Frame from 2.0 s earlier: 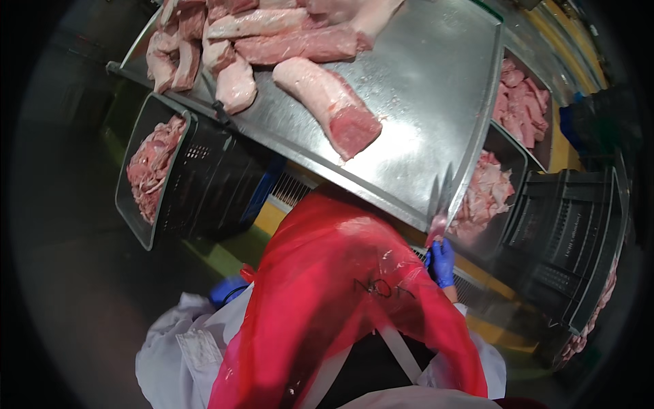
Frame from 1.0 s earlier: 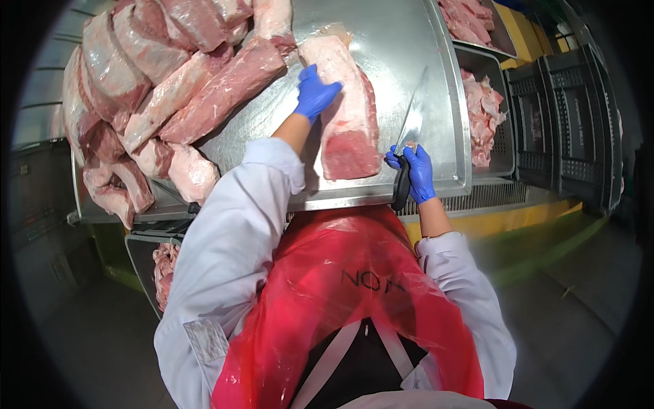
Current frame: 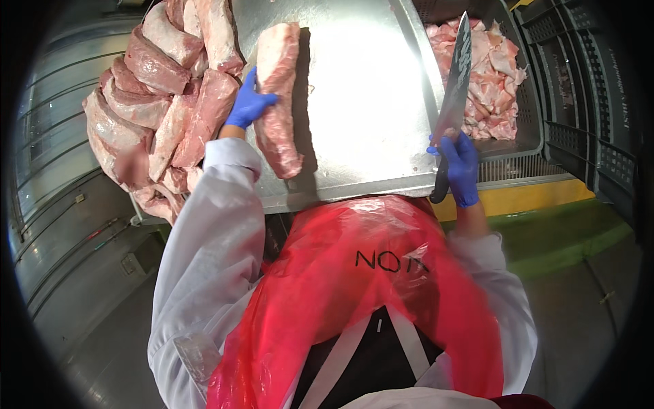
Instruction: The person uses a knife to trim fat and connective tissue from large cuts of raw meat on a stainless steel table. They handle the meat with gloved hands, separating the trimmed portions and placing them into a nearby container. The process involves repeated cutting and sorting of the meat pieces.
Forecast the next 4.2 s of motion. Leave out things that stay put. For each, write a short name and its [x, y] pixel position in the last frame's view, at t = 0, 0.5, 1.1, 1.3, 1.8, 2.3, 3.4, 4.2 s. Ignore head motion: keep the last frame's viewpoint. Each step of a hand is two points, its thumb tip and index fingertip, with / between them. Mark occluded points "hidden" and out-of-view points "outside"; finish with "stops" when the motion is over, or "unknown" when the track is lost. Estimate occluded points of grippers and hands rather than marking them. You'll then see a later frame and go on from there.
large black-handled knife: [451, 110] [425, 103] [331, 29] [351, 71] [353, 82] [365, 174] [458, 115] [376, 72]
raw pork loin: [278, 100] [289, 96] [334, 93] [329, 95] [332, 89] [338, 93] [317, 107] [325, 110]
left hand: [275, 95]/[258, 65] [288, 79]/[265, 55] [344, 95]/[304, 61] [340, 95]/[302, 64] [336, 81]/[300, 51] [335, 70]/[303, 41] [285, 51]/[288, 57] [315, 47]/[311, 48]
right hand: [444, 137]/[438, 132] [419, 121]/[417, 118] [338, 40]/[336, 18] [353, 71]/[348, 41] [362, 100]/[362, 68] [371, 191]/[374, 156] [465, 147]/[475, 106] [384, 79]/[368, 52]

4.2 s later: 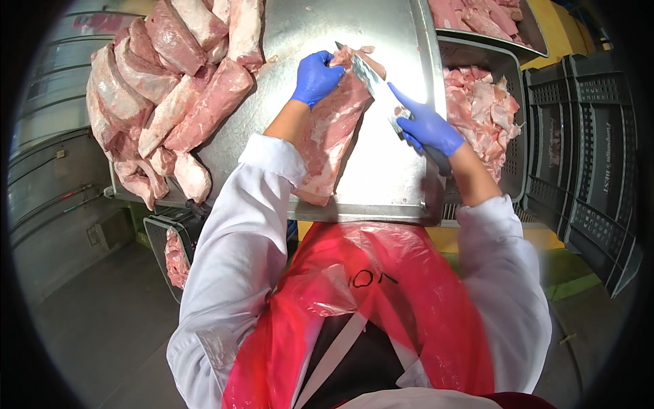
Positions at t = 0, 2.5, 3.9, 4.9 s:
large black-handled knife: [390, 104] [311, 80] [405, 102] [360, 67]
raw pork loin: [331, 128] [297, 123] [333, 130] [325, 132]
left hand: [339, 66]/[334, 65] [88, 340]/[84, 332] [338, 143]/[307, 113] [274, 167]/[264, 145]
right hand: [396, 113]/[388, 84] [318, 85]/[299, 58] [400, 121]/[407, 97] [372, 81]/[366, 57]

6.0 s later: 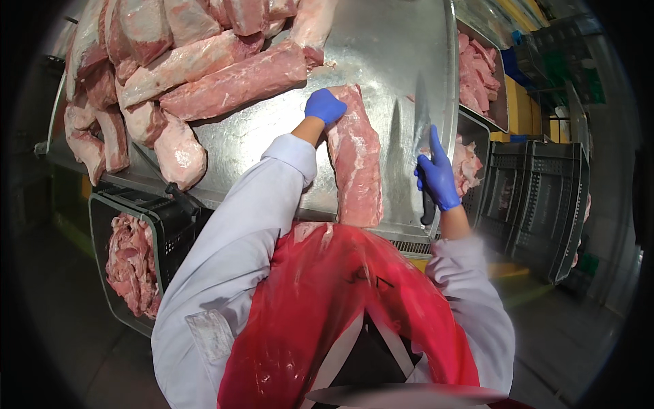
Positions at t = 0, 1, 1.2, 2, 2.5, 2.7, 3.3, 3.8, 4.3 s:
large black-handled knife: [423, 145] [343, 142] [364, 209] [333, 123] [344, 137] [350, 129] [387, 184] [344, 142] [345, 171]
raw pork loin: [356, 155] [354, 157] [356, 151] [354, 155] [351, 155] [352, 161] [352, 158] [329, 162] [329, 166]
lean meat trimming: hidden [320, 109] [307, 120] [317, 122] [325, 119] [324, 113] [319, 88] [258, 119] [104, 213]
left hand: [344, 102]/[332, 104] [311, 104]/[314, 106] [284, 101]/[284, 103] [315, 116]/[312, 120] [321, 102]/[315, 104] [335, 101]/[329, 100] [328, 83]/[326, 84] [273, 93]/[262, 88] [81, 225]/[80, 211]
right hand: [419, 158]/[434, 128] [354, 158]/[347, 125] [379, 232]/[370, 200] [345, 136]/[336, 108] [348, 146]/[336, 120] [355, 133]/[340, 109] [414, 190]/[386, 169] [358, 154]/[343, 123] [362, 186]/[344, 156]

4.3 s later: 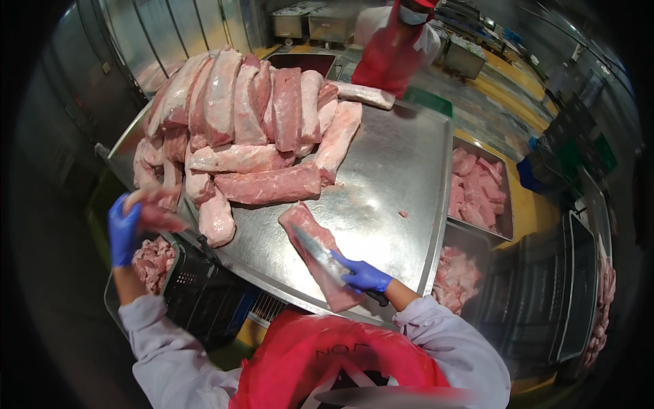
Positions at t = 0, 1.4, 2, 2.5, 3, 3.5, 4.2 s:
large black-handled knife: [331, 264] [415, 323] [420, 317] [398, 266] [388, 260] [375, 311] [396, 246]
raw pork loin: [319, 258] [355, 227] [354, 235] [355, 242] [358, 247] [356, 249] [368, 242]
left hand: [138, 205]/[141, 199] [336, 248]/[340, 208] [336, 236]/[347, 208] [346, 253]/[343, 232] [345, 259]/[342, 237] [352, 259]/[342, 238] [382, 217]/[370, 220]
right hand: [343, 278]/[333, 253] [407, 334]/[423, 314] [413, 325]/[430, 305] [393, 268]/[415, 253] [382, 267]/[400, 249] [376, 331]/[391, 304] [390, 253]/[407, 234]

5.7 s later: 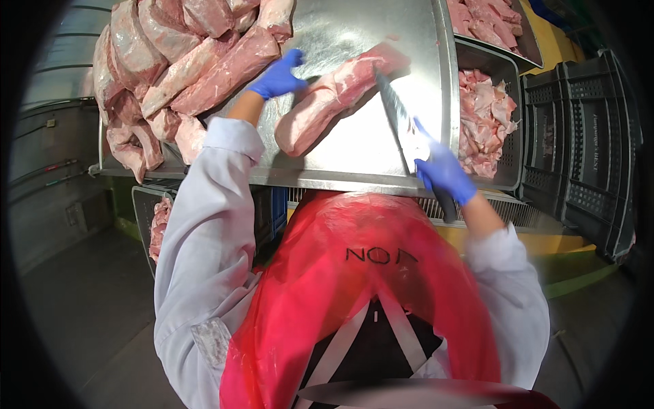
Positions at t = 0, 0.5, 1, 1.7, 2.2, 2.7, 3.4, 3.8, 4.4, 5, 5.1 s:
large black-handled knife: [411, 141] [365, 131] [330, 118] [289, 125] [358, 117] [436, 134] [365, 98] [379, 162] [351, 108] [342, 143] [335, 110]
raw pork loin: [337, 94] [332, 96] [328, 97] [329, 96] [335, 92] [338, 90] [334, 95] [335, 100] [334, 107] [323, 113] [323, 113]
pale strip of fat: hidden [322, 95] [304, 103] [261, 79] [538, 110] hidden hidden hidden hidden hidden hidden
small meat trimming: hidden hidden hidden hidden hidden hidden hidden hidden hidden [311, 61] [286, 58]
left hand: [305, 81]/[302, 56] [331, 64]/[330, 59] [328, 54]/[329, 48] [266, 11]/[268, 7] [489, 82]/[505, 24] [320, 97]/[323, 97] [302, 138]/[294, 121] [311, 144]/[303, 132] [336, 85]/[332, 93] [308, 54]/[308, 58] [250, 58]/[258, 53]
right hand: [417, 161]/[416, 120] [364, 127]/[354, 96] [328, 120]/[327, 92] [292, 135]/[286, 108] [350, 115]/[351, 96] [431, 144]/[449, 116] [365, 98]/[365, 67] [386, 178]/[383, 139] [354, 118]/[356, 87] [346, 145]/[336, 117] [340, 120]/[335, 88]

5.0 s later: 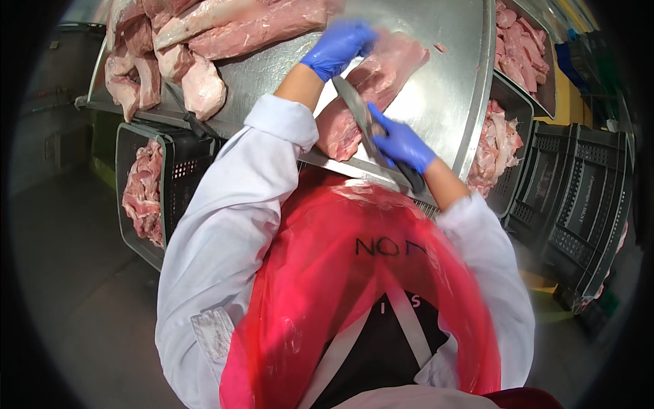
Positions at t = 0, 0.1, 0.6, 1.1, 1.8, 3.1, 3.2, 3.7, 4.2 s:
large black-handled knife: [372, 131] [375, 97] [411, 73] [417, 41] [450, 139] [381, 104] [379, 157] [403, 69] [391, 61]
raw pork loin: [370, 92] [370, 92] [370, 92] [369, 88] [359, 75] [350, 74] [353, 74] [362, 74] [369, 70]
small meat trimming: [376, 43] [359, 30] [160, 159] hidden hidden hidden hidden hidden hidden
left hand: [376, 35]/[373, 39] [323, 15]/[331, 13] [175, 171]/[168, 168] [352, 105]/[343, 87] [360, 77]/[348, 37] [347, 85]/[346, 43] [355, 82]/[352, 46] [376, 46]/[365, 39] [377, 44]/[369, 45]
right hand: [376, 135]/[372, 104] [378, 109]/[380, 77] [414, 87]/[417, 54] [417, 53]/[425, 30] [440, 140]/[461, 120] [373, 112]/[392, 87] [383, 160]/[399, 132] [400, 72]/[417, 53] [388, 63]/[400, 40]

